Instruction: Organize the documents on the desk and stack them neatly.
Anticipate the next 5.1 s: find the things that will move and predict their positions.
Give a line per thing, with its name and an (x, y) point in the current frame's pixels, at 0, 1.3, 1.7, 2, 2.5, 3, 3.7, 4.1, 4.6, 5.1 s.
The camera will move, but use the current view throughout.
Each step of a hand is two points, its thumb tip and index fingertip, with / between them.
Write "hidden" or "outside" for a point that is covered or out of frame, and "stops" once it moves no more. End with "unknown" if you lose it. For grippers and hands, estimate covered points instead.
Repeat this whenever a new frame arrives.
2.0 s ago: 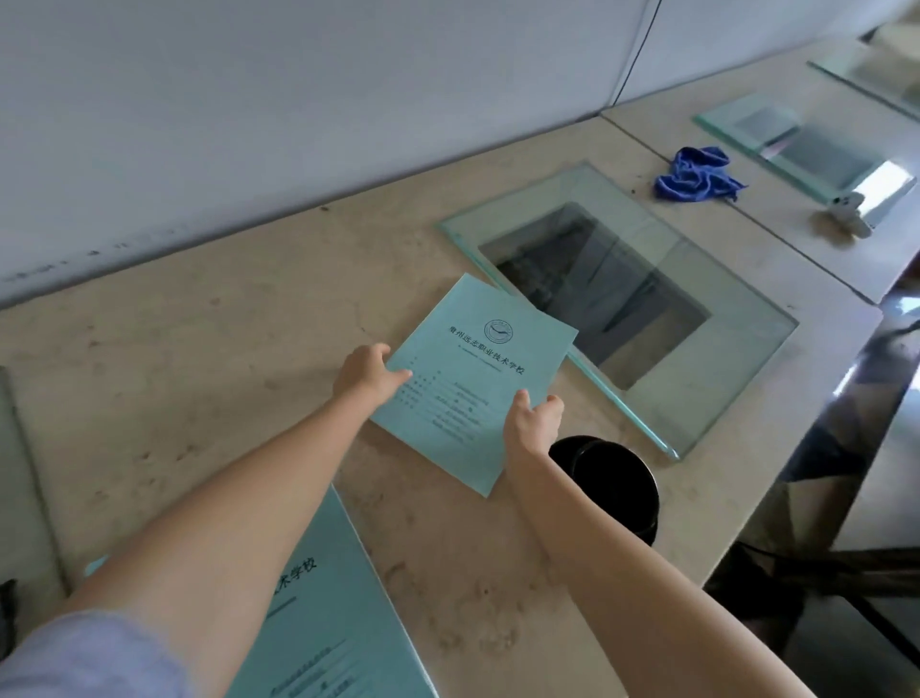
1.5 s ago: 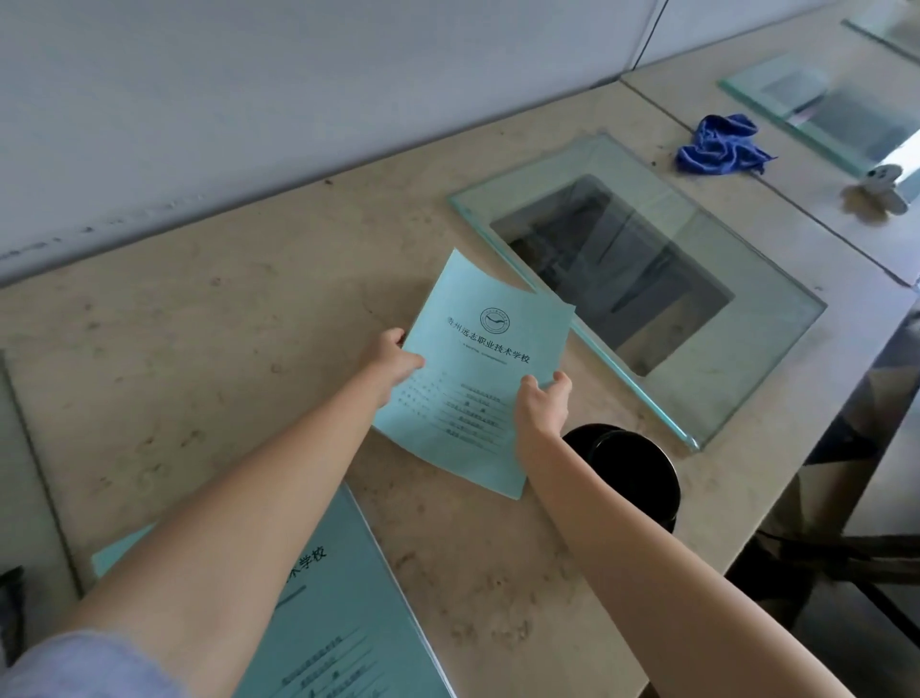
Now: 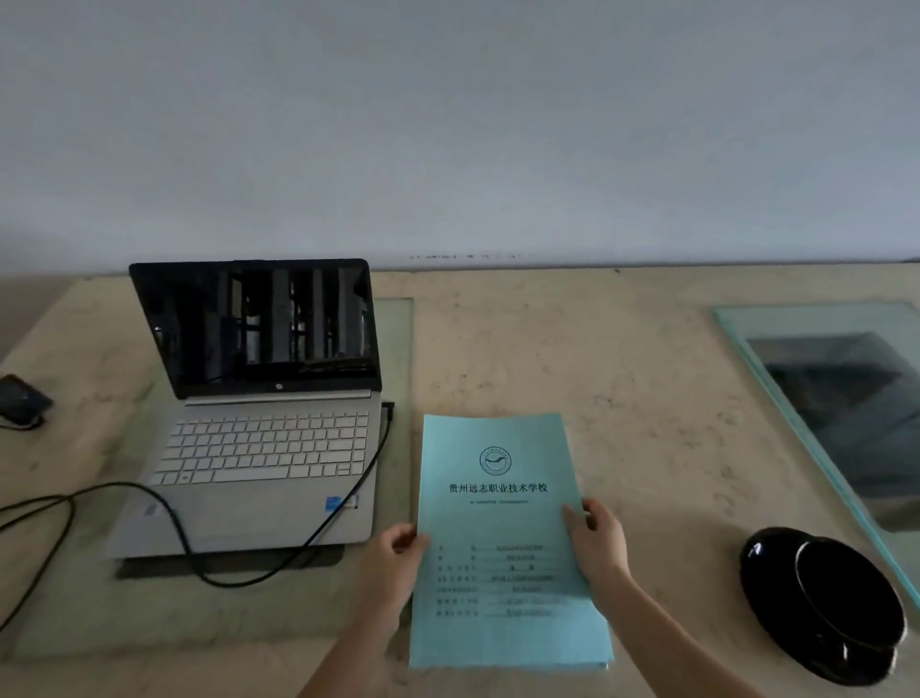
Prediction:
teal booklet: (503, 535) (500, 543) (505, 541) (512, 528) (535, 414) (523, 410) (514, 413) (508, 393) (485, 345) (470, 334)
stack of teal booklets: hidden hidden (507, 549) (510, 537) (542, 398) (527, 395) (517, 399) (510, 383) (486, 343) (470, 334)
left hand: (427, 535)/(426, 531) (461, 518)/(435, 504) (463, 500)/(443, 489) (486, 488)/(464, 460) (492, 410)/(487, 370) (477, 400)/(468, 371) (467, 432)/(461, 412) (466, 410)/(461, 395) (447, 326)/(444, 323) (425, 316)/(428, 315)
right hand: (567, 509)/(563, 515) (565, 495)/(579, 493) (569, 502)/(564, 509) (557, 494)/(563, 485) (587, 416)/(588, 389) (567, 401)/(573, 376) (568, 428)/(571, 402) (565, 402)/(565, 376) (527, 323)/(524, 315) (504, 305)/(507, 303)

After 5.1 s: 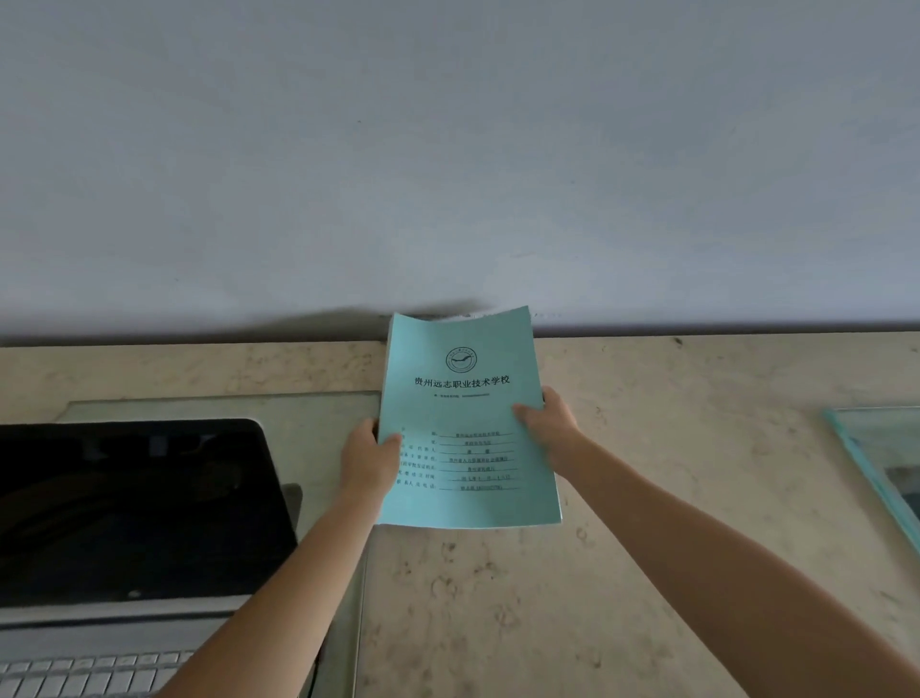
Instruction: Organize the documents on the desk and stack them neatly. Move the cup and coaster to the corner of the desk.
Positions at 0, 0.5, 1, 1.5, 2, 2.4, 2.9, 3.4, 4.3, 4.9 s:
teal booklet: (466, 422) (467, 410) (464, 410) (470, 397) stops
stack of teal booklets: (466, 426) (467, 414) (464, 415) (470, 406) stops
left hand: (394, 435)/(400, 428) (390, 445)/(407, 427) (396, 436)/(404, 404) (524, 574)/(491, 512) outside outside outside outside outside outside
right hand: (515, 407)/(519, 400) (545, 410)/(522, 402) (546, 417)/(546, 419) (646, 599)/(658, 550) unknown

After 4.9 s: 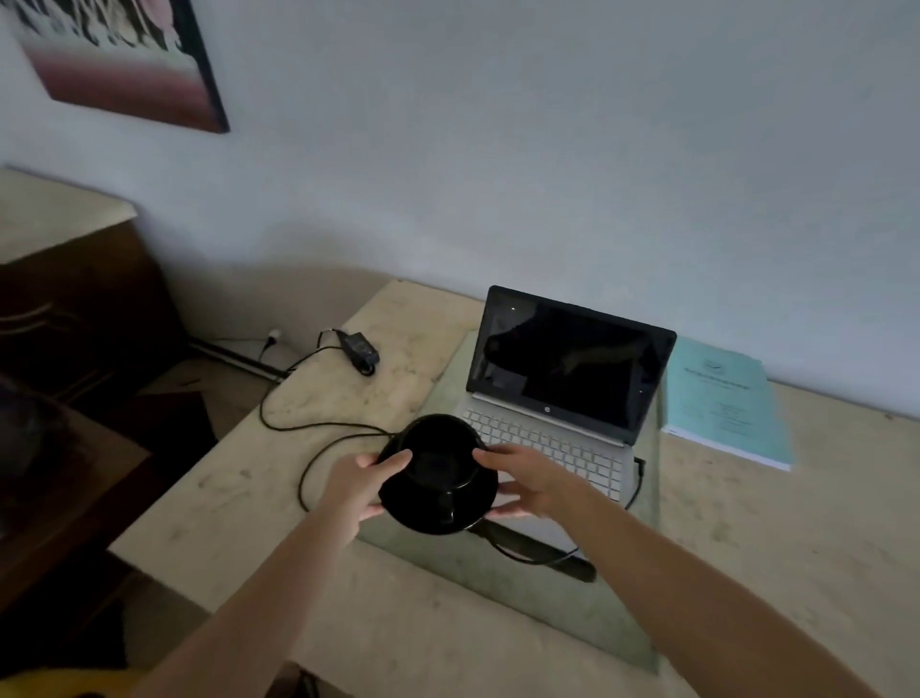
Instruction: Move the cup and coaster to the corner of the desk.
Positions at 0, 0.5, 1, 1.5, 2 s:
black cup and saucer: (438, 474) (397, 365) (398, 288) (404, 285) (410, 283)
left hand: (408, 449)/(401, 454) (370, 345)/(359, 361) (382, 273)/(379, 281) (389, 273)/(388, 282) (395, 269)/(395, 281)
right hand: (467, 462)/(475, 456) (420, 348)/(424, 357) (417, 276)/(422, 285) (420, 274)/(420, 282) (427, 272)/(427, 280)

